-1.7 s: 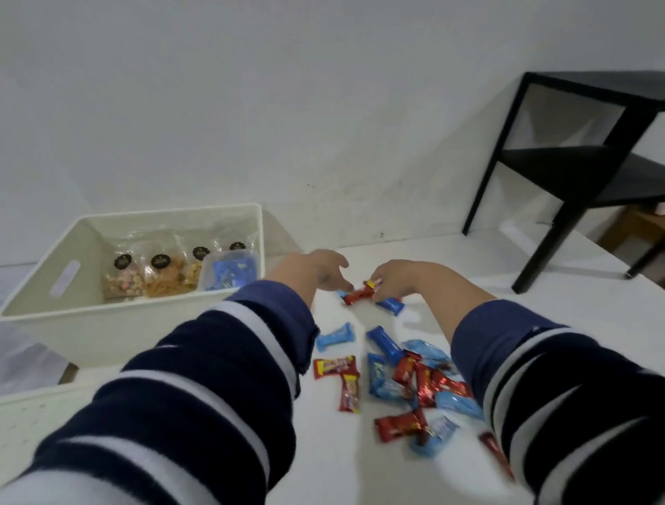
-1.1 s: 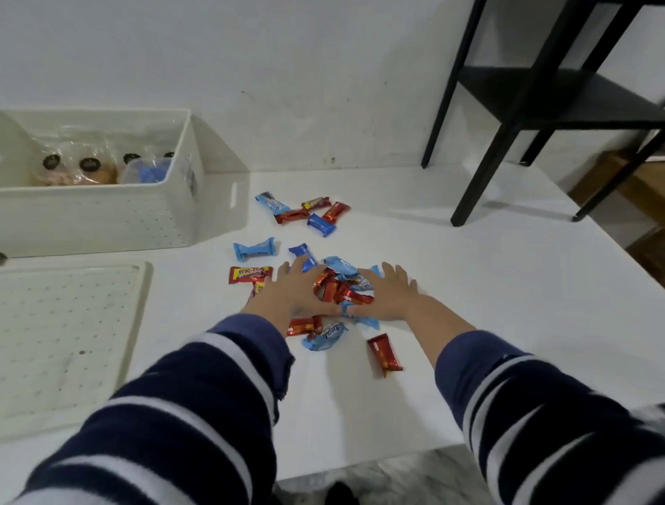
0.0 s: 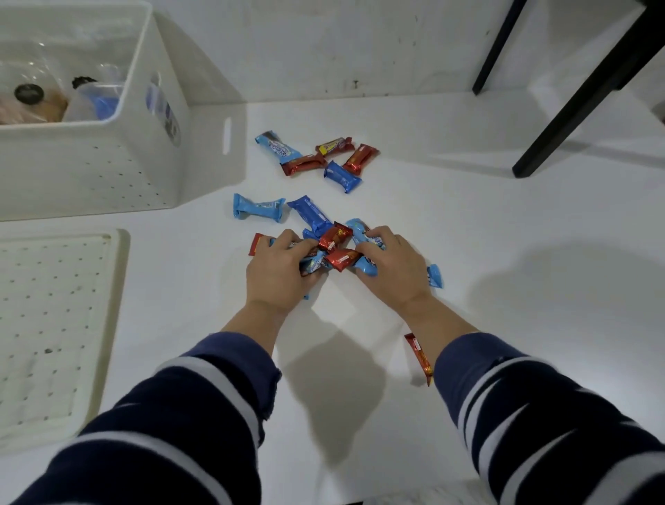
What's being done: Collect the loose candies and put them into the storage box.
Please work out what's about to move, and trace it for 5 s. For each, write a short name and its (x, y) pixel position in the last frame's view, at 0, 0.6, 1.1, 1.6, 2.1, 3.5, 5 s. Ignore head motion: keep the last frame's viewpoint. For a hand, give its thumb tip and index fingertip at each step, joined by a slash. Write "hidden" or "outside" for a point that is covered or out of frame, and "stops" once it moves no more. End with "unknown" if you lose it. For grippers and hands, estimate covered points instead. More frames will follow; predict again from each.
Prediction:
large bunch of red and blue wrapped candies: (332, 255) (315, 200) (50, 68) outside (50, 152) hidden (44, 158)
left hand: (325, 270)/(313, 242) (281, 222)/(273, 191) outside outside outside (298, 300)/(307, 272) (309, 161)/(307, 146)
right hand: (355, 275)/(363, 257) (356, 211)/(355, 194) (61, 64)/(53, 30) outside outside/(16, 110) (387, 330)/(395, 309) (325, 156)/(322, 147)

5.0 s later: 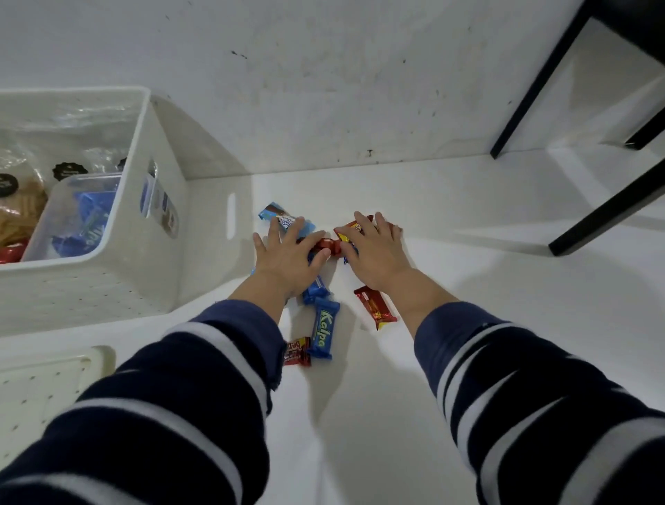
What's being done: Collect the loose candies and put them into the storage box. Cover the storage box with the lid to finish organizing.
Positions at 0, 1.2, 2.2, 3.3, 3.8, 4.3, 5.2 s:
small bunch of red and blue wrapped candies: (325, 246) (313, 350) (301, 316) outside outside hidden hidden
cream perforated box lid: (36, 401) (36, 401) (36, 401) (36, 401) (36, 401) (36, 401) outside
left hand: (327, 248)/(323, 226) (302, 362)/(301, 341) (259, 318)/(256, 296) outside outside outside outside
right hand: (344, 240)/(339, 226) (327, 369)/(338, 337) (347, 328)/(347, 290) outside outside outside outside/(23, 466)

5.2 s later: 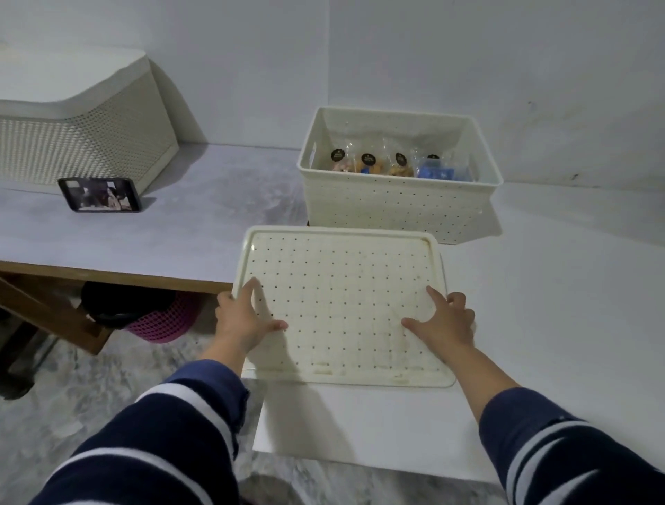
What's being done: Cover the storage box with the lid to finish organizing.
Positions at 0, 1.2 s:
cream perforated box lid: (343, 304) (390, 152)
left hand: (287, 322)/(254, 278) (350, 145)/(327, 140)
right hand: (403, 316)/(432, 285) (446, 144)/(467, 140)

